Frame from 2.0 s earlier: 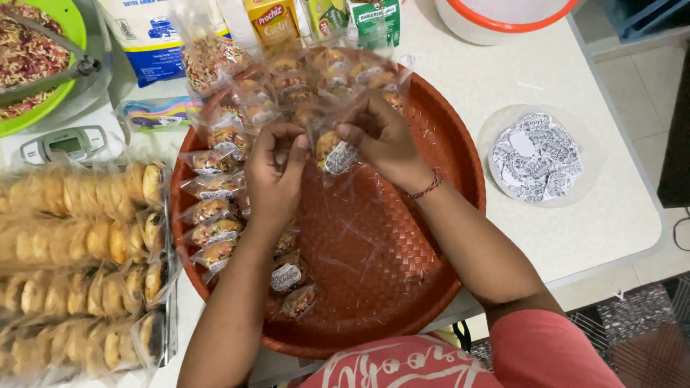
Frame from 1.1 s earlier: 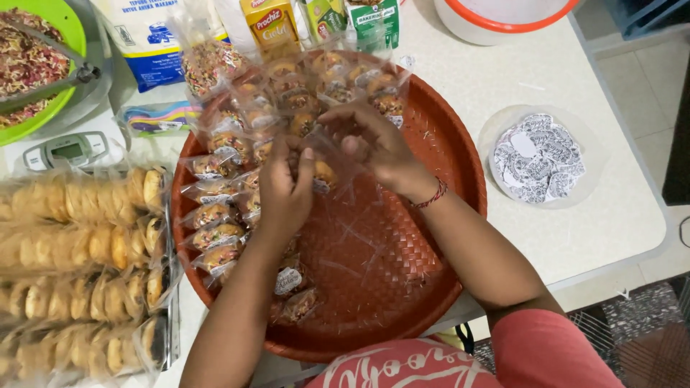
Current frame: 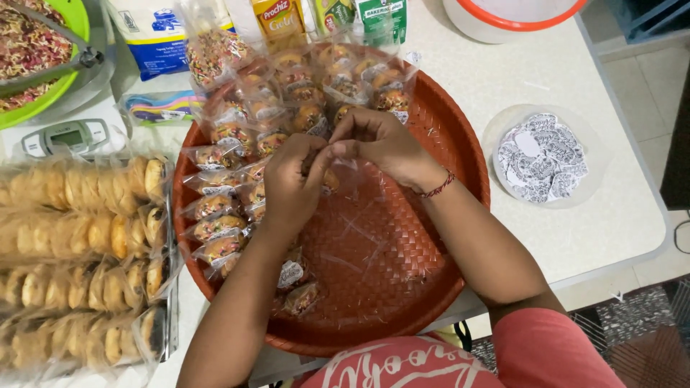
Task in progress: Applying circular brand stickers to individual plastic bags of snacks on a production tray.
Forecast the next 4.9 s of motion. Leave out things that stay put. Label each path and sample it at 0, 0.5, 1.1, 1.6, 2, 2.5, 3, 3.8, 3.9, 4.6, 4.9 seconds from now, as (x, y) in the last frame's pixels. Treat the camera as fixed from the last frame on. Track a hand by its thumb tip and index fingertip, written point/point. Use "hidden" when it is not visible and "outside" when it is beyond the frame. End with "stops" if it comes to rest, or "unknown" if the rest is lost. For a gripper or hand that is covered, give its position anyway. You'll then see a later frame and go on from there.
bagged golden pastry with sticker: (331, 179) (330, 178) (334, 182) (291, 158) (284, 155) (292, 158) (303, 162) (323, 149) (323, 149) (316, 142) (317, 139)
left hand: (335, 147)/(328, 151) (334, 148)/(327, 148) (333, 150)/(330, 152) (255, 128)/(257, 132) (236, 124)/(241, 124) (250, 126)/(253, 124) (264, 128)/(268, 127) (304, 130)/(295, 133) (303, 129)/(295, 134) (289, 129)/(284, 134) (290, 130)/(288, 132)
right hand: (332, 144)/(331, 140) (336, 150)/(335, 146) (337, 142)/(338, 144) (392, 85)/(393, 94) (350, 153)/(352, 144) (356, 150)/(353, 146) (324, 154)/(321, 139) (346, 126)/(350, 130) (345, 124)/(349, 129) (341, 123)/(351, 126) (343, 123)/(359, 105)

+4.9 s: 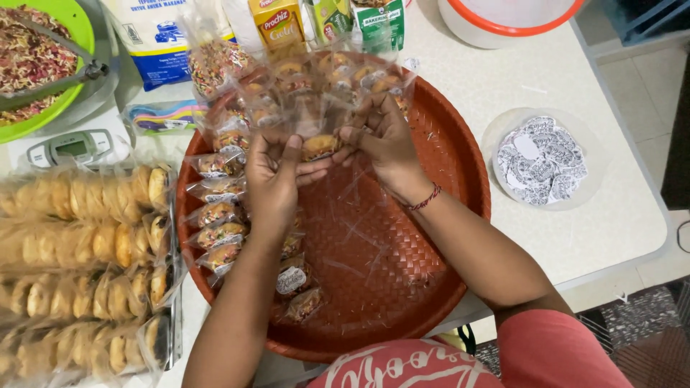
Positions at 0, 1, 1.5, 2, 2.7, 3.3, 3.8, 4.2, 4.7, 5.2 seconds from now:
bagged golden pastry with sticker: (318, 145) (318, 147) (321, 155) (311, 163) (323, 132) (336, 169) (321, 319) (308, 324) (313, 319) (313, 319)
bagged sprinkle pastry with sticker: (399, 106) (399, 106) (399, 106) (399, 106) (399, 106) (399, 106) (399, 106) (399, 106) (399, 106) (384, 114)
left hand: (291, 138)/(289, 139) (303, 137)/(297, 155) (298, 148)/(298, 175) (290, 161)/(284, 182) (316, 148)/(276, 129) (289, 140)/(293, 146) (255, 135)/(276, 150) (256, 137)/(277, 154) (273, 140)/(280, 146) (294, 147)/(295, 140)
right hand: (343, 129)/(358, 111) (331, 138)/(347, 121) (339, 139)/(350, 125) (330, 152)/(311, 150) (331, 147)/(332, 116) (340, 175)/(332, 143) (333, 314)/(323, 305) (317, 325)/(315, 309) (398, 75)/(395, 70) (386, 91)/(396, 87)

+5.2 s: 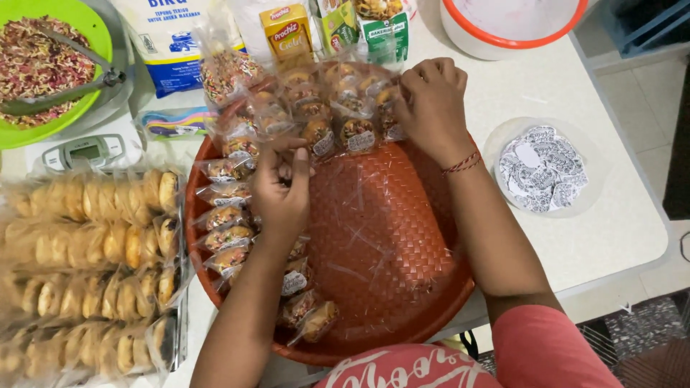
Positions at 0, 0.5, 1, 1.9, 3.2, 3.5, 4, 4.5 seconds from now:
bagged sprinkle pastry with sticker: (390, 122) (369, 170) (355, 171) (341, 174) (337, 175) (342, 181) (347, 189) (341, 188)
left hand: (303, 152)/(304, 145) (336, 163)/(330, 138) (344, 162)/(340, 146) (337, 159)/(332, 158) (330, 155)/(328, 159) (341, 163)/(338, 163) (347, 169)/(345, 169) (338, 169)/(335, 172)
right hand: (392, 100)/(401, 96) (372, 141)/(385, 147) (345, 150)/(343, 153) (339, 152)/(334, 151) (355, 125)/(358, 118) (335, 167)/(341, 158) (345, 174)/(364, 174) (376, 135)/(376, 148)

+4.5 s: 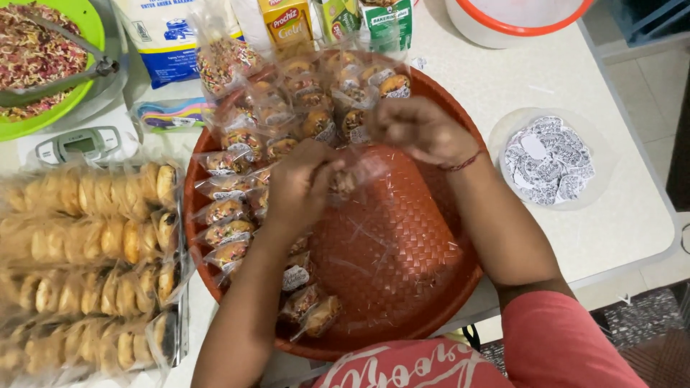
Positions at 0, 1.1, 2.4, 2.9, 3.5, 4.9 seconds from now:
bagged sprinkle pastry with sticker: (344, 181) (340, 174) (343, 171) (316, 156) (307, 151) (330, 167)
left hand: (340, 161)/(338, 165) (336, 151)/(333, 154) (336, 150)/(332, 157) (283, 132)/(286, 143) (260, 131)/(265, 137) (289, 133)/(293, 139)
right hand: (380, 126)/(380, 139) (349, 138)/(342, 145) (338, 139)/(340, 140) (425, 52)/(426, 58) (354, 164)/(352, 157) (336, 150)/(336, 143)

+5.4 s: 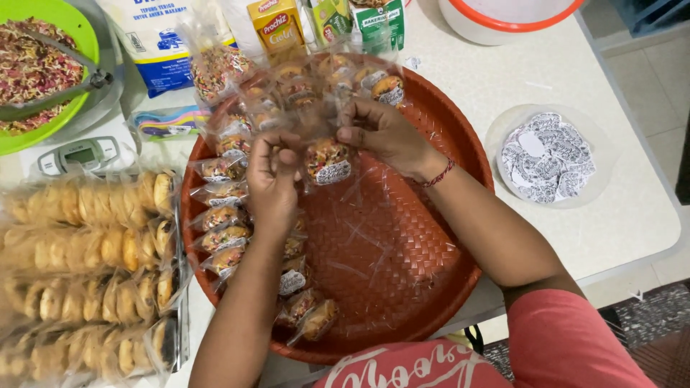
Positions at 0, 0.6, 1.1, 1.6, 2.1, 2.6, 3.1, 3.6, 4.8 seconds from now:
bagged sprinkle pastry with sticker: (327, 162) (320, 151) (318, 144) (316, 143) (313, 151) (315, 155) (322, 156) (320, 157) (334, 156)
left hand: (285, 147)/(292, 139) (292, 139)/(288, 145) (306, 144)/(290, 145) (294, 140)/(291, 156) (289, 138)/(291, 163) (288, 150)/(291, 173) (300, 159)/(302, 179) (287, 152)/(288, 173) (260, 138)/(257, 135)
right hand: (340, 132)/(344, 132) (334, 128)/(342, 128) (337, 123)/(343, 124) (336, 126)/(341, 131) (327, 130)/(334, 140) (329, 134)/(343, 154) (337, 132)/(341, 142) (338, 134)/(343, 142) (335, 178)/(334, 137)

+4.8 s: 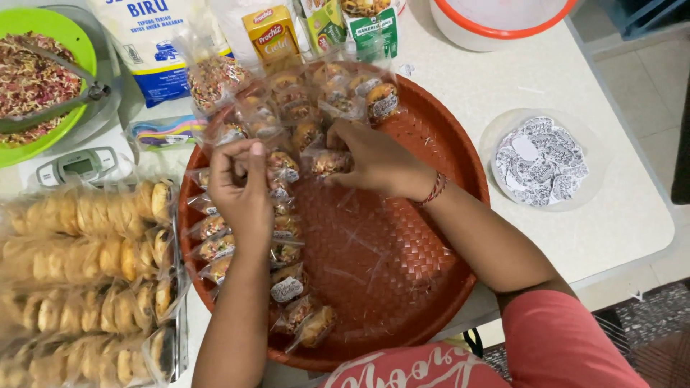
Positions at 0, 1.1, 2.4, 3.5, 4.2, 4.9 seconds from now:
bagged sprinkle pastry with sticker: (329, 164) (303, 188) (309, 188) hidden hidden hidden
bagged sprinkle pastry with sticker: hidden (348, 134) (344, 131) (321, 185) (333, 187) (330, 193)
left hand: (256, 147)/(253, 144) (279, 153)/(266, 137) (299, 155)/(285, 138) (302, 152)/(309, 147) (328, 161)/(328, 155) (335, 166)/(330, 163)
right hand: (331, 185)/(329, 145) (312, 192)/(308, 169) (349, 144)/(345, 112) (326, 192)/(313, 161) (350, 111)/(330, 142) (329, 167)/(324, 163)

